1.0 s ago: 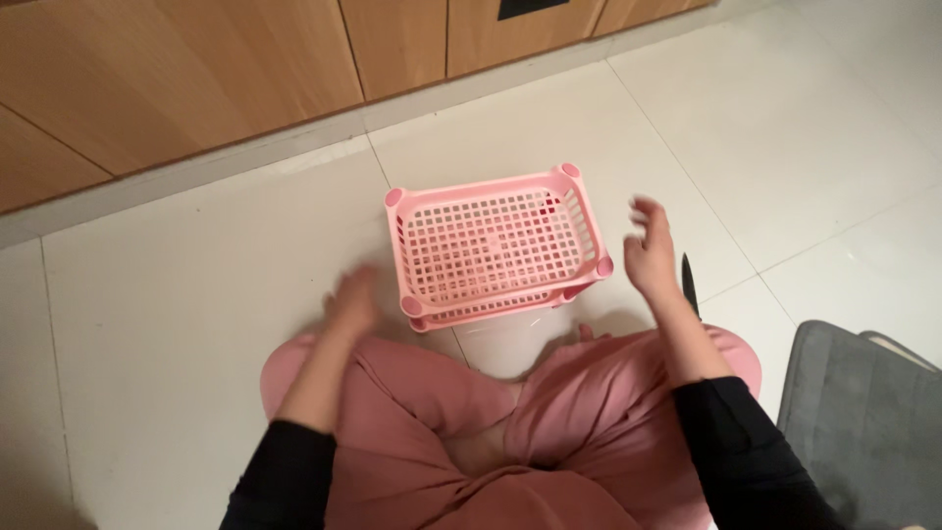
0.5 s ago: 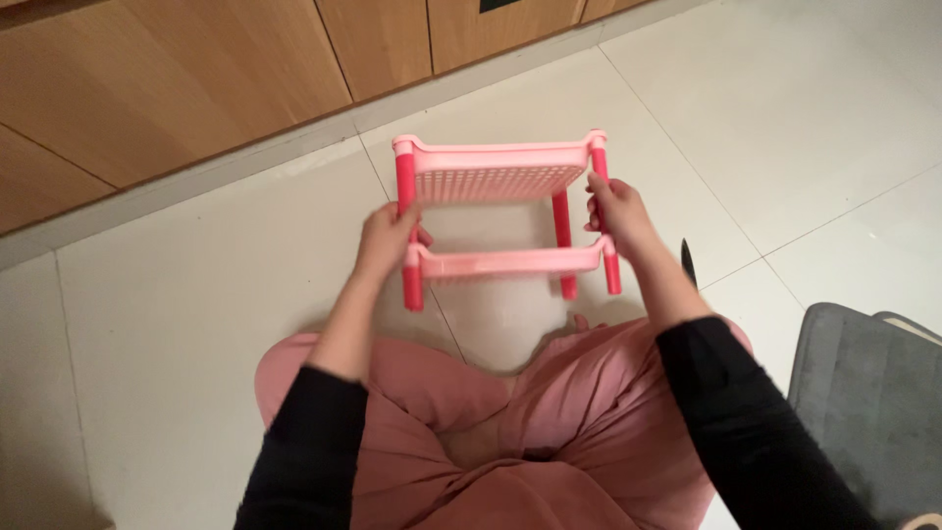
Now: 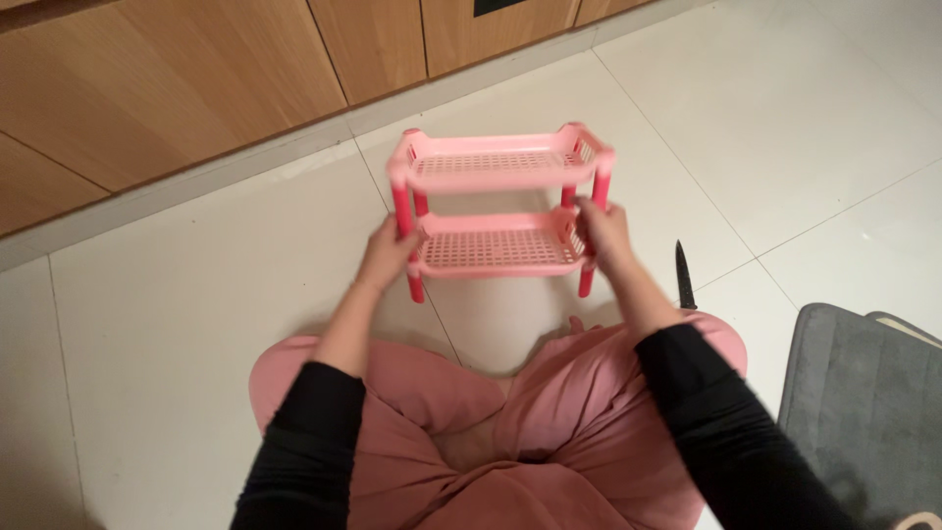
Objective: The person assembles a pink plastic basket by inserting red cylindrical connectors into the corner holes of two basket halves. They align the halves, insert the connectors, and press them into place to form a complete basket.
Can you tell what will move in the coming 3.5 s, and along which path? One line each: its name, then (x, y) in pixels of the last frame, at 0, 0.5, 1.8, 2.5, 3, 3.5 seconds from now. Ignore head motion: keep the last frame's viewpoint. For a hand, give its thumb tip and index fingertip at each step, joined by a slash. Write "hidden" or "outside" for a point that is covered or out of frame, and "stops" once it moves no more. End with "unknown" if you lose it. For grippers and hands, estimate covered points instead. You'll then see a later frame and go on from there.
pink two-tier plastic basket rack: (499, 209) (490, 216) (556, 222) (506, 188) (513, 170) (506, 179)
left hand: (418, 224)/(418, 219) (417, 265)/(415, 259) (443, 327)/(445, 310) (414, 259)/(374, 230) (433, 208)/(424, 200) (437, 236)/(425, 231)
right hand: (579, 200)/(580, 216) (561, 254)/(558, 252) (509, 345)/(531, 335) (560, 247)/(558, 252) (577, 232)/(574, 233) (574, 226)/(581, 213)

